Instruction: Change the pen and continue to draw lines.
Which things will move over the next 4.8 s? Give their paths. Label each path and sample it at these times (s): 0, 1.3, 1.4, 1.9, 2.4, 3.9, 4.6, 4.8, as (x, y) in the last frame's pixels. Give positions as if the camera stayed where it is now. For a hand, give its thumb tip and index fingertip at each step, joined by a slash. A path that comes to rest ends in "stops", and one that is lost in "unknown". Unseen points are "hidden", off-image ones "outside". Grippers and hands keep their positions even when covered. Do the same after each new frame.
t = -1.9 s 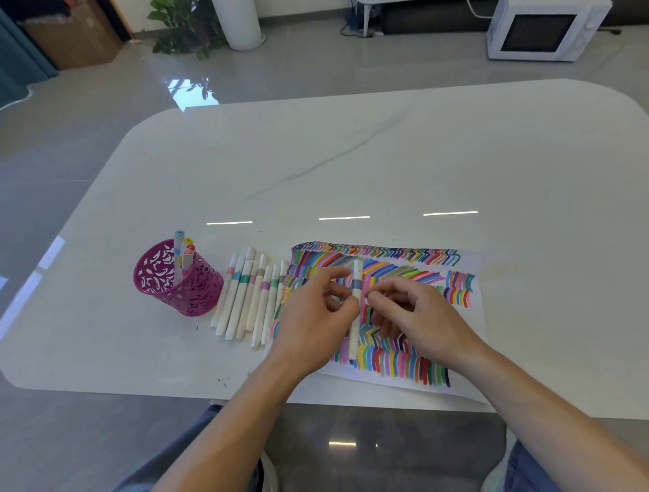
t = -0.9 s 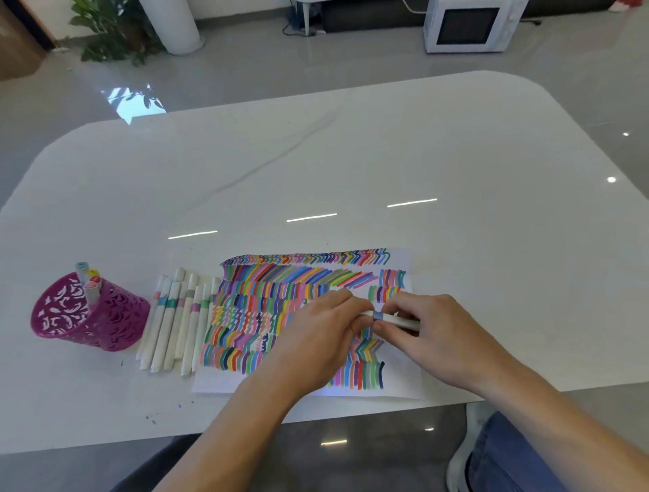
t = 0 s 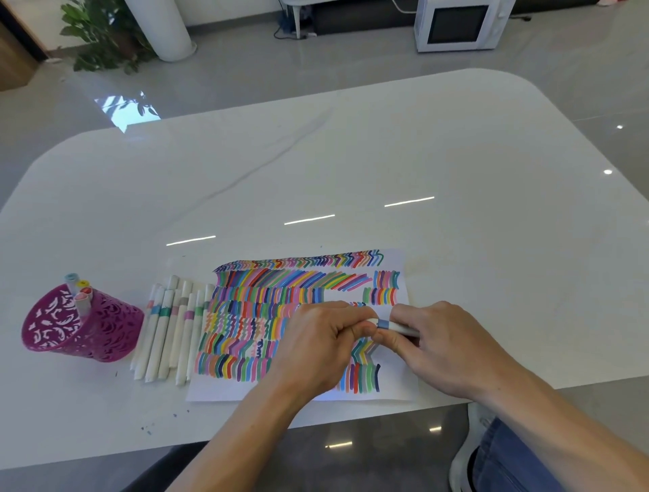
white marker with blue band: (399, 328) (440, 295) (440, 295) (436, 298) (441, 298) (388, 280) (362, 276) (331, 275)
left hand: (365, 318)/(372, 309) (360, 324)/(364, 313) (360, 324)/(364, 314) (360, 321)/(365, 313) (358, 320)/(363, 314) (348, 301)/(355, 283) (323, 291)/(327, 276) (293, 287)/(298, 271)
right hand: (372, 329)/(404, 343) (417, 286)/(419, 289) (416, 287)/(418, 292) (412, 292)/(417, 297) (413, 298)/(425, 304) (383, 275)/(377, 283) (367, 281)/(358, 276) (352, 285)/(348, 279)

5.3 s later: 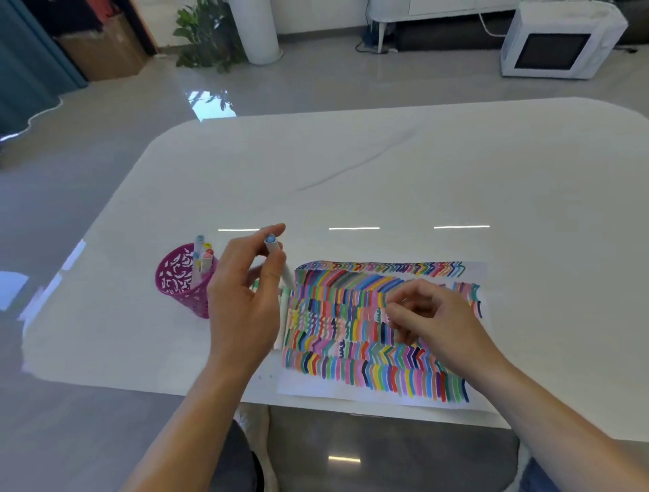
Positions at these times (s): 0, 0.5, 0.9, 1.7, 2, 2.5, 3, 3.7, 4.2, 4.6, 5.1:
white marker with blue band: (281, 264) (194, 250) (204, 269) stops
white marker with teal-green band: hidden hidden hidden hidden hidden hidden (335, 310) (460, 315) (479, 328) (475, 326) (524, 308)
left hand: (277, 247)/(284, 227) (193, 249)/(191, 220) (206, 266)/(198, 257) (291, 294)/(290, 277) (306, 299)/(294, 280) (302, 291)/(292, 277) (333, 292)/(332, 253) (432, 304)/(441, 299) (449, 318)/(452, 338) (434, 312)/(446, 321) (434, 312)/(440, 303)
right hand: (389, 306)/(389, 303) (369, 313)/(371, 312) (369, 314)/(369, 313) (399, 318)/(400, 320) (412, 316)/(415, 319) (403, 317)/(404, 320) (396, 314)/(397, 315) (444, 316)/(447, 315) (455, 329)/(475, 337) (453, 322)/(484, 343) (499, 292)/(505, 325)

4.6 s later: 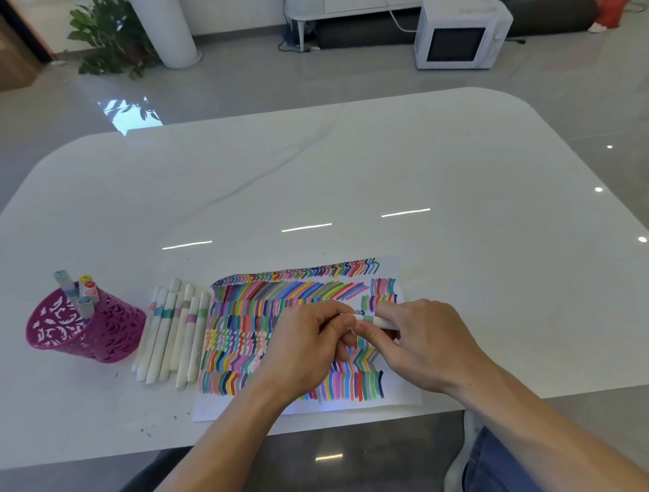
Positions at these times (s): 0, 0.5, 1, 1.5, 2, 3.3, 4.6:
white marker with teal-green band: (382, 323) (425, 297) (420, 302) (440, 299) (434, 303) (434, 303) (432, 279)
left hand: (346, 315)/(358, 322) (346, 315)/(352, 304) (357, 331)/(362, 318) (356, 333)/(357, 320) (354, 331)/(358, 316) (358, 322)/(360, 296) (352, 298)/(355, 289)
right hand: (357, 324)/(393, 337) (400, 285)/(413, 315) (429, 291)/(405, 282) (414, 287)/(413, 284) (409, 295)/(410, 297) (407, 298)/(411, 302) (401, 278)/(402, 275)

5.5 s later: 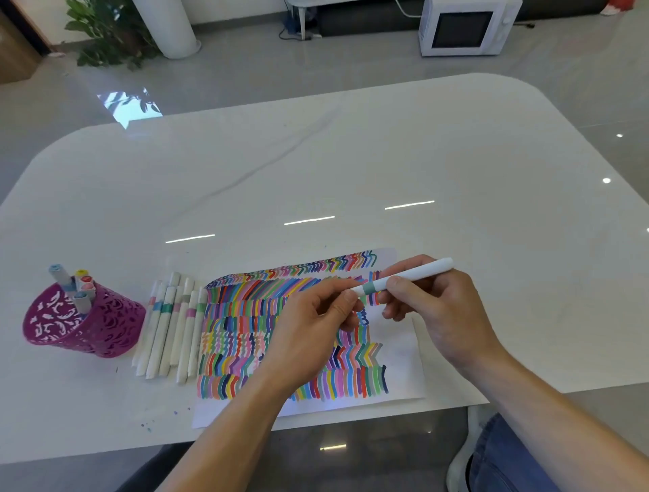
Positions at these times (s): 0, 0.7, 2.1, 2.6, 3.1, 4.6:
white marker with teal-green band: (402, 277) (377, 271) (75, 303) (80, 294) stops
white marker with light green band: (198, 332) (198, 332) (198, 332) (198, 332) (198, 332) (367, 304)
left hand: (351, 292)/(366, 282) (332, 286)/(341, 277) (76, 295)/(69, 286) (152, 303)/(144, 284) (199, 326)/(191, 317) (358, 305)/(353, 297)
right hand: (389, 278)/(382, 279) (377, 277)/(372, 270) (311, 300)/(307, 288) (313, 299)/(310, 286) (318, 299)/(314, 286) (365, 285)/(360, 297)

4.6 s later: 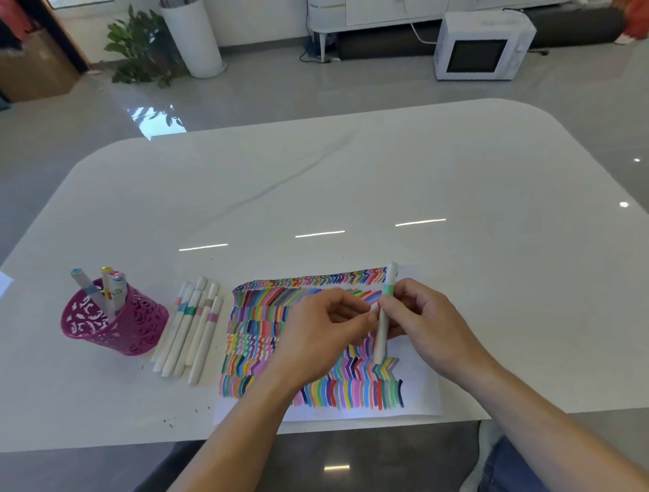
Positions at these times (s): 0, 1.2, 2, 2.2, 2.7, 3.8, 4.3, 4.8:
white marker with light green band: (384, 313) (407, 323) (408, 330) (408, 330) (436, 312) (426, 318) (421, 320) (423, 323)
left hand: (376, 314)/(370, 306) (369, 315)/(383, 308) (362, 320)/(388, 317) (365, 321)/(387, 317) (362, 317)/(369, 305) (367, 340)/(376, 329) (363, 337)/(373, 327) (363, 338)/(373, 324)
right hand: (382, 295)/(377, 307) (384, 323)/(403, 336) (378, 327)/(417, 347) (376, 328)/(417, 351) (404, 305)/(442, 338) (400, 306)/(396, 307) (395, 315)/(401, 318) (392, 319)/(403, 326)

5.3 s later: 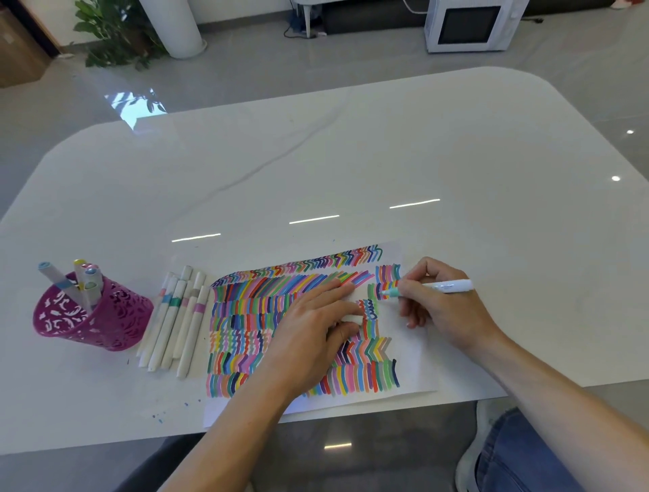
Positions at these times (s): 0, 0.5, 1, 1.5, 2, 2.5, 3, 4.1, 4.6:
white marker with light green band: (428, 289) (423, 255) (398, 275) (393, 279) (386, 284) (368, 282) (206, 275) (78, 299) hidden
left hand: (357, 323)/(367, 307) (343, 293)/(348, 274) (341, 297)/(352, 282) (342, 295)/(357, 289) (332, 293)/(346, 285) (326, 290)/(336, 280) (217, 270)/(215, 261) (81, 294)/(72, 282) (108, 291)/(89, 276)
right hand: (400, 287)/(407, 294) (411, 251)/(396, 256) (390, 271)/(384, 275) (383, 278)/(375, 279) (379, 284)/(365, 277) (365, 284)/(353, 277) (333, 282)/(331, 280) (293, 309)/(291, 306) (295, 310)/(293, 306)

